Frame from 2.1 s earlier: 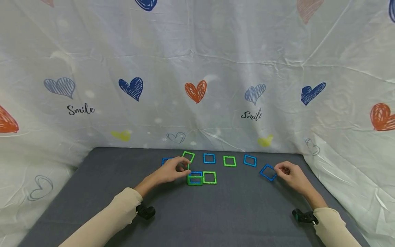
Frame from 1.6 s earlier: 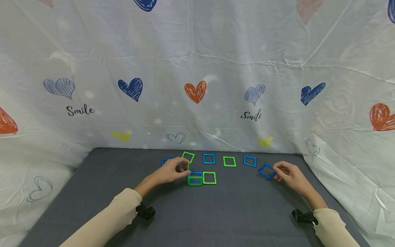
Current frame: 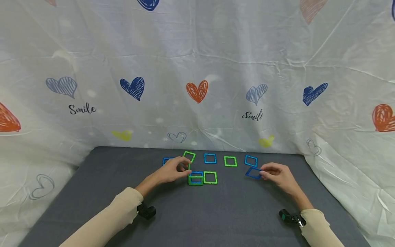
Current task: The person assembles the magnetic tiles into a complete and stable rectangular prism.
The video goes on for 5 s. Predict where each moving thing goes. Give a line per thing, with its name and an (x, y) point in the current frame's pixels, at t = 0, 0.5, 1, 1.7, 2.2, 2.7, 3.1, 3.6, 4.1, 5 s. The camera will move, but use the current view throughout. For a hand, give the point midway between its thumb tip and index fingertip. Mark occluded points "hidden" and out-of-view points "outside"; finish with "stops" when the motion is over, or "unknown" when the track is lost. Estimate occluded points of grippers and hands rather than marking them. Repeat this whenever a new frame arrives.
blue and orange square magnetic tile: (254, 173) (245, 173) (235, 175) (226, 180) (217, 182) (213, 183) stops
right hand: (260, 172) (250, 172) (241, 173) (230, 177) (221, 179) (217, 179) stops

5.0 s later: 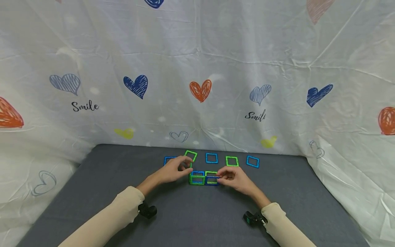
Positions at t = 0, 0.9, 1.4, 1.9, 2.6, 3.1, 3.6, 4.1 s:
blue and orange square magnetic tile: (212, 181) (212, 181) (212, 181) (213, 182) (208, 188) (199, 192) (192, 187) (192, 188)
green and blue magnetic tile assembly: (202, 176) (202, 176) (202, 176) (203, 177) (202, 179) (202, 182) stops
left hand: (191, 166) (177, 179) (186, 180) (189, 179) (187, 175) (190, 170) (200, 168) (193, 173)
right hand: (216, 179) (220, 174) (214, 171) (214, 175) (216, 184) (214, 195) (208, 203) (210, 198)

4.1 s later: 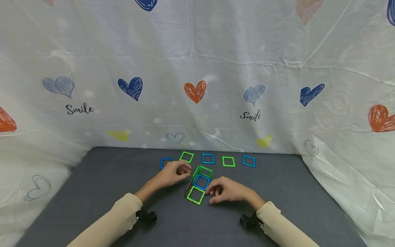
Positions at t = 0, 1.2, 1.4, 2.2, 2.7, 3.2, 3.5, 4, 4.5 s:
blue and orange square magnetic tile: (188, 189) (189, 185) (188, 183) (197, 174) (204, 174) stops
green and blue magnetic tile assembly: (200, 185) (200, 185) (200, 184) (207, 182) (213, 181) stops
left hand: (189, 173) (185, 191) (183, 186) (191, 176) (198, 174) (191, 178) (181, 183) (170, 181) (166, 171)
right hand: (207, 198) (211, 180) (213, 182) (219, 191) (224, 191) stops

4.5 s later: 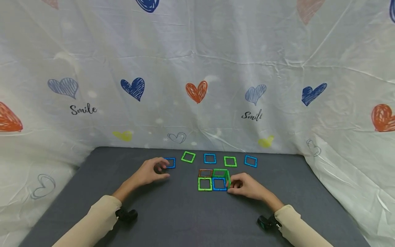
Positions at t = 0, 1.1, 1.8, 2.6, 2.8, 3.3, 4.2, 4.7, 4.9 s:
blue and orange square magnetic tile: (169, 163) (169, 163) (169, 164) (166, 161) (165, 162) (166, 167) (176, 176) (178, 179) (181, 181)
left hand: (168, 171) (167, 169) (166, 169) (162, 167) (162, 168) (163, 170) (172, 173) (175, 176) (177, 178)

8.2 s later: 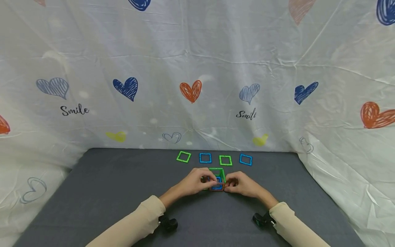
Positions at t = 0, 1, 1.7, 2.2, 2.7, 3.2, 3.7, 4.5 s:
left hand: (216, 184) (190, 182) (165, 175) (173, 168) (179, 162) (180, 159) (180, 162) (178, 164)

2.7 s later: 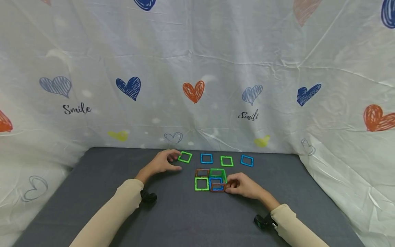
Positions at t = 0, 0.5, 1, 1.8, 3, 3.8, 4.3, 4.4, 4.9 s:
green square magnetic tile: (185, 157) (185, 157) (185, 157) (183, 159) (174, 159) (173, 167) (173, 169) (173, 170) (173, 176)
left hand: (180, 162) (182, 159) (182, 162) (180, 164) (171, 164) (168, 165) (167, 166) (167, 167) (168, 173)

